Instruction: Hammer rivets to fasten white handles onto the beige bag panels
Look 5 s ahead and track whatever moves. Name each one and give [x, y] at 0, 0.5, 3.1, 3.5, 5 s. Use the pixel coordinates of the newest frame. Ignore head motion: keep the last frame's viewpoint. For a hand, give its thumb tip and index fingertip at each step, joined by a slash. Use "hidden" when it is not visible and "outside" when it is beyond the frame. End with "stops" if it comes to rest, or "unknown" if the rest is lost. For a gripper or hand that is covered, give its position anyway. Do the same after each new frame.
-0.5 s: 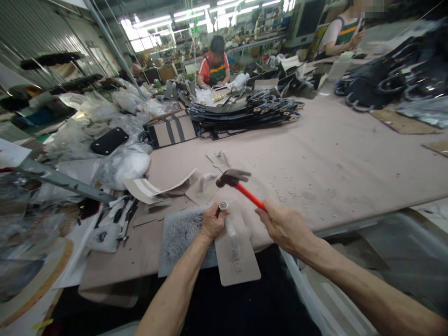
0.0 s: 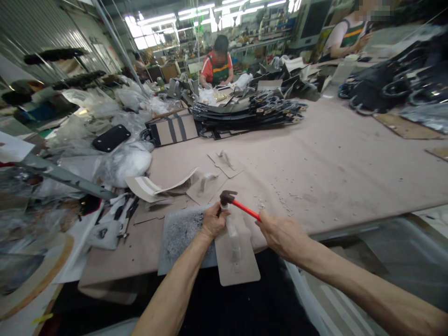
red and black claw hammer: [256, 217] [260, 201] [267, 217] stops
white-wrapped metal rivet punch: [224, 208] [223, 206] hidden [194, 217] [197, 215]
beige bag panel with white handle: [236, 247] [236, 247] [208, 221] [215, 233] hidden
right hand: [258, 217]/[264, 222] [254, 216]/[249, 204] [212, 214]/[212, 201] [219, 235]/[219, 211] unknown

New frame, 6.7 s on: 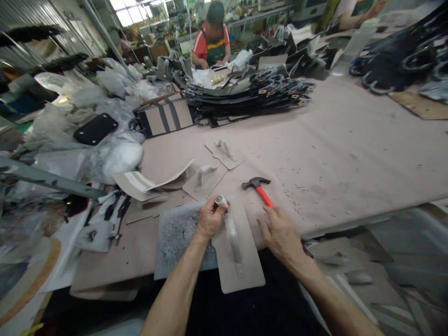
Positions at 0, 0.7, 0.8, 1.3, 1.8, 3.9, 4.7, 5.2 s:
red and black claw hammer: [268, 202] [270, 206] [262, 218] [266, 215] [270, 213] stops
white-wrapped metal rivet punch: [221, 202] [225, 207] [225, 208] [225, 207] [225, 207] hidden [185, 216] [186, 213]
beige bag panel with white handle: [225, 152] [225, 152] [225, 152] [225, 152] [225, 152] [225, 152] [227, 166] [229, 243]
right hand: [261, 221]/[262, 210] [265, 218]/[273, 224] [266, 224]/[275, 230] [266, 224]/[273, 227] [240, 227]/[240, 209] [174, 227]/[172, 224] [219, 150]/[221, 145] [221, 237]/[224, 225]

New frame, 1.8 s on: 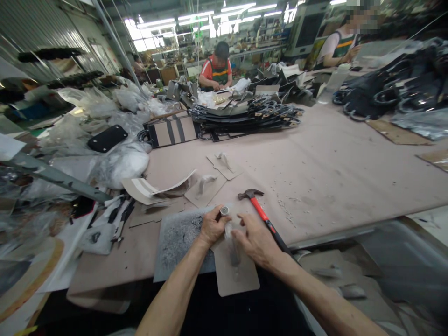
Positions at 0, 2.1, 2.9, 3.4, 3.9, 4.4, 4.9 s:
red and black claw hammer: [265, 219] [265, 219] [265, 219] [265, 219] [265, 219] [265, 219] [265, 228]
white-wrapped metal rivet punch: [224, 213] hidden [187, 219] [189, 216] [214, 208] [217, 211] [219, 214]
beige bag panel with white handle: [224, 165] [224, 165] [227, 177] [227, 250] stops
right hand: [237, 230]/[238, 215] [179, 227]/[177, 225] [220, 161]/[221, 157] [219, 240]/[222, 230] [222, 237]/[225, 240] [234, 231]/[235, 221] [256, 219]/[256, 223]

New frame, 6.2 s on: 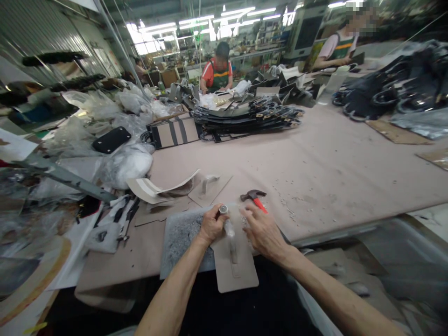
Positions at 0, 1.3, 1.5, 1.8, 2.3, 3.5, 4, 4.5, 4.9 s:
red and black claw hammer: [260, 204] [260, 204] [262, 214] [265, 222] [252, 216] [260, 220] stops
white-wrapped metal rivet punch: [223, 210] [218, 207] [219, 207] [223, 208] [223, 212] [221, 211] [204, 219] [199, 215] [202, 215]
left hand: [227, 216]/[228, 212] [224, 209]/[223, 207] [224, 209]/[224, 207] [227, 213]/[228, 211] [227, 215]/[229, 212] [228, 217]/[227, 212] [211, 223]/[205, 216] [204, 215]/[205, 214] [207, 215]/[206, 212]
right hand: [247, 228]/[241, 215] [243, 224]/[247, 216] [263, 223]/[267, 218] [261, 222]/[262, 222] [256, 219]/[262, 224] [229, 242]/[227, 227] unknown

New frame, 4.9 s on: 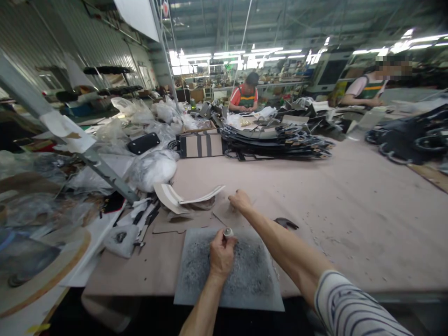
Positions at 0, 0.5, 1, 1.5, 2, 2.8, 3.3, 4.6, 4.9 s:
red and black claw hammer: [288, 224] [288, 224] [288, 224] [288, 224] [300, 259] [362, 223] [303, 251] [322, 254] [322, 254]
white-wrapped metal rivet punch: [228, 234] [219, 234] [246, 224] [249, 222] [255, 228] [254, 227] [254, 228] [246, 227] [247, 228]
beige bag panel with white handle: [232, 209] [269, 251] [259, 276] [263, 275] [266, 277] [266, 277] [266, 277] [265, 287] [270, 286]
left hand: [234, 236]/[232, 233] [224, 235]/[222, 233] [253, 228]/[251, 224] [256, 227]/[254, 223] [259, 233]/[260, 229] [259, 234]/[260, 231] [257, 235]/[259, 232] [254, 231]/[251, 228] [254, 232]/[251, 229]
right hand: [232, 195]/[236, 193] [270, 234]/[265, 217] [260, 269]/[252, 254] [258, 266]/[252, 249] [300, 269]/[301, 267] [340, 239]/[345, 246] [299, 257]/[302, 264] [255, 263]/[260, 247] [281, 260]/[283, 248]

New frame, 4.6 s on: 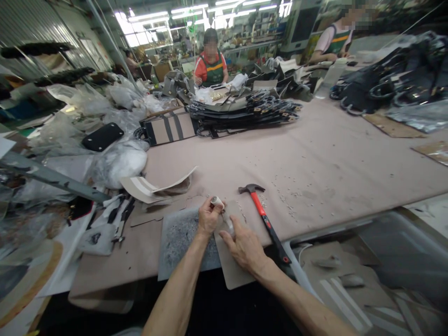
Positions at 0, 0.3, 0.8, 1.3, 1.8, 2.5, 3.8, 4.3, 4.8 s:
white-wrapped metal rivet punch: [216, 203] [217, 203] [221, 205] [223, 208] [223, 206] [210, 200] [205, 209] [206, 212] [202, 216]
beige bag panel with white handle: [235, 248] [239, 246] [239, 246] [239, 246] [239, 246] [240, 247] hidden outside hidden
left hand: [223, 204]/[222, 202] [223, 205]/[222, 203] [227, 209]/[226, 206] [227, 212]/[227, 211] [227, 213]/[228, 206] [218, 202]/[216, 201] [212, 210]/[210, 208] [212, 215]/[208, 213] [210, 214]/[209, 208]
right hand: [225, 231]/[231, 217] [246, 224]/[249, 213] [261, 219]/[261, 219] [270, 220]/[273, 225] [271, 226]/[268, 222] [233, 234]/[227, 236] unknown

